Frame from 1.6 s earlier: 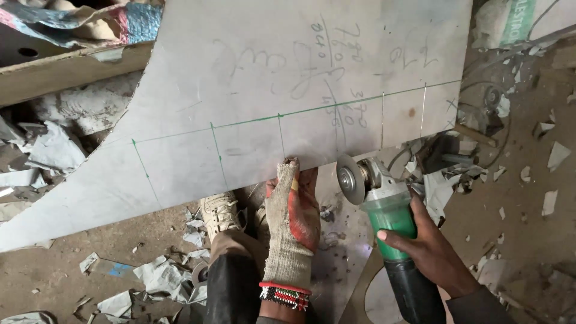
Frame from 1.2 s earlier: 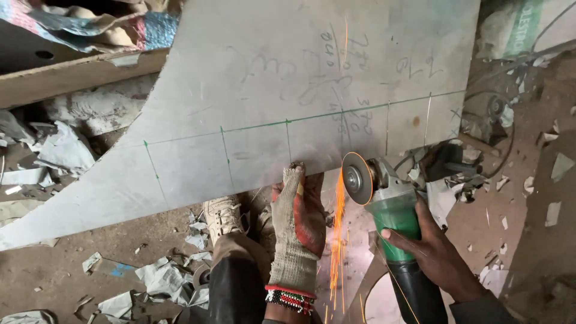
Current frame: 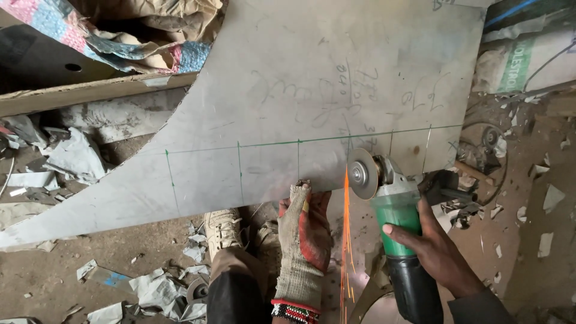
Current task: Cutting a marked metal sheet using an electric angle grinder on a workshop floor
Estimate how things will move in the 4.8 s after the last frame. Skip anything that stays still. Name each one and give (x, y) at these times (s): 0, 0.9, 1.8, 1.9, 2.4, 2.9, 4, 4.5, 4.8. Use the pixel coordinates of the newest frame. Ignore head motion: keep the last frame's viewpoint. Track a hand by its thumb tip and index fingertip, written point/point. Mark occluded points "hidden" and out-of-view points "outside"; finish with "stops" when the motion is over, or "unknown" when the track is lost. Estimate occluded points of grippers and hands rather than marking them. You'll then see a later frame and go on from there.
marked grey metal sheet: (298, 117) (298, 118) (301, 120) (302, 120) (301, 123) (301, 126) (302, 102) (272, 119) (288, 117)
green and black angle grinder: (398, 221) (398, 205) (398, 230) (397, 235) (394, 240) (389, 244) (430, 253) (445, 253) (421, 253)
left hand: (306, 185)/(299, 195) (305, 186)/(299, 195) (306, 186)/(301, 195) (307, 187)/(300, 195) (308, 186)/(300, 193) (305, 193)/(307, 188) (264, 164)/(289, 177) (268, 184)/(245, 188) (286, 179)/(271, 185)
right hand: (391, 224)/(416, 192) (391, 206)/(417, 174) (389, 231)/(407, 189) (388, 237)/(405, 197) (383, 245)/(400, 210) (379, 246)/(401, 204) (418, 243)/(435, 199) (427, 252)/(440, 201) (417, 253)/(426, 205)

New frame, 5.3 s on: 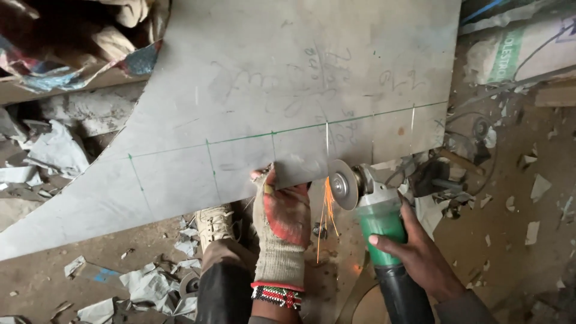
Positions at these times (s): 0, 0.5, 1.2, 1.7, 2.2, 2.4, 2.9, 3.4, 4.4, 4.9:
green and black angle grinder: (383, 232) (378, 235) (378, 222) (374, 231) (378, 214) (377, 212) (377, 196) (378, 189) (375, 215) (370, 226)
left hand: (273, 168)/(260, 174) (274, 167)/(267, 181) (276, 168)/(266, 179) (270, 168)/(272, 179) (291, 168)/(280, 161) (278, 167)/(274, 173) (288, 172)/(281, 168) (272, 169)/(264, 180) (281, 173)/(277, 173) (265, 176)/(266, 174)
right hand: (376, 230)/(390, 189) (367, 237)/(381, 191) (365, 227)/(393, 177) (363, 237)/(374, 205) (368, 219)/(385, 178) (364, 216)/(380, 175) (363, 199)/(391, 159) (364, 194)/(377, 151) (368, 225)/(376, 191) (358, 232)/(389, 184)

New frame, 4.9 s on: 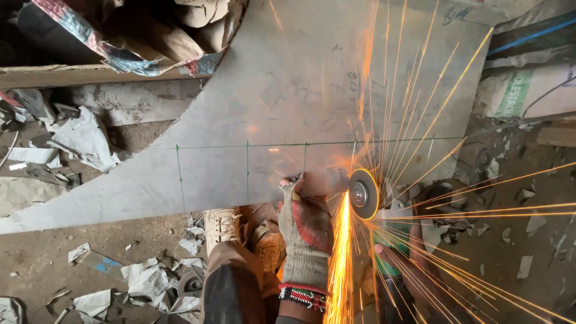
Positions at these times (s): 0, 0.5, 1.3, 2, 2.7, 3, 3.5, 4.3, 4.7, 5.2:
green and black angle grinder: (392, 241) (390, 244) (393, 232) (392, 235) (396, 215) (395, 223) (393, 228) (396, 219) (398, 209) (398, 207)
left hand: (299, 182)/(299, 181) (306, 181)/(298, 180) (303, 178)/(298, 188) (312, 180)/(309, 180) (302, 178)/(299, 182) (302, 178)/(299, 188) (299, 186)/(298, 184) (305, 179)/(299, 185) stops
right hand: (381, 246)/(411, 203) (380, 248)/(398, 212) (381, 237)/(413, 203) (381, 238)/(404, 196) (387, 220)/(399, 185) (385, 227)/(398, 195) (382, 231)/(398, 194) (388, 223)/(406, 188) (391, 211)/(418, 180) (390, 211)/(409, 175)

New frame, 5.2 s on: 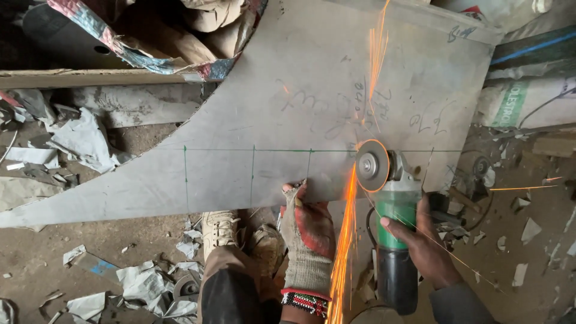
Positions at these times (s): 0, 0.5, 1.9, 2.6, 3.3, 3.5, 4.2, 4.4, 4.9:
green and black angle grinder: (397, 215) (387, 237) (394, 223) (396, 214) (393, 224) stops
right hand: (389, 219)/(408, 184) (379, 240)/(406, 209) (389, 237)/(388, 212) (389, 217)/(417, 183) (383, 227)/(398, 197) (381, 226)/(404, 190) (381, 223)/(403, 188) (380, 222)/(400, 190) (385, 225)/(413, 194)

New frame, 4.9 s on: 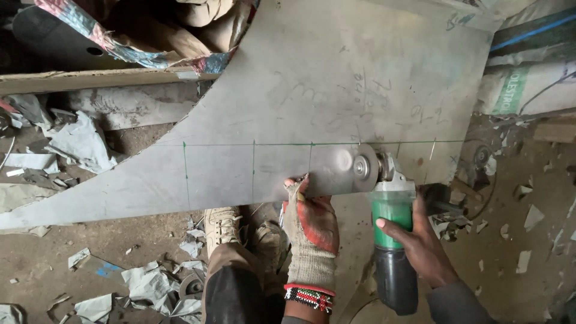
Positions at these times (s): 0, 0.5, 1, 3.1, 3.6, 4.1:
marked grey metal sheet: (312, 121) (319, 123) (351, 119) (485, 51) (469, 0) (277, 77)
green and black angle grinder: (393, 215) (406, 220) (449, 268) hidden hidden outside
left hand: (306, 179)/(300, 190) (314, 182)/(306, 189) (356, 182)/(350, 182) (431, 161)/(439, 138) (477, 295)/(483, 300) (281, 182)/(280, 182)
right hand: (386, 219)/(414, 186) (403, 223)/(420, 186) (446, 270)/(455, 234) unknown

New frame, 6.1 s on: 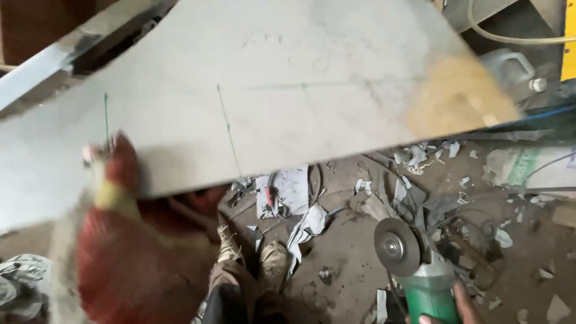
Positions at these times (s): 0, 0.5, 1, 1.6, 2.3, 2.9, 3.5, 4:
marked grey metal sheet: hidden hidden (301, 153) (291, 151) (284, 155) (282, 152) (275, 155) (274, 154)
green and black angle grinder: hidden (423, 304) (412, 298) (353, 254) (345, 255) (338, 245) (341, 249) (335, 238)

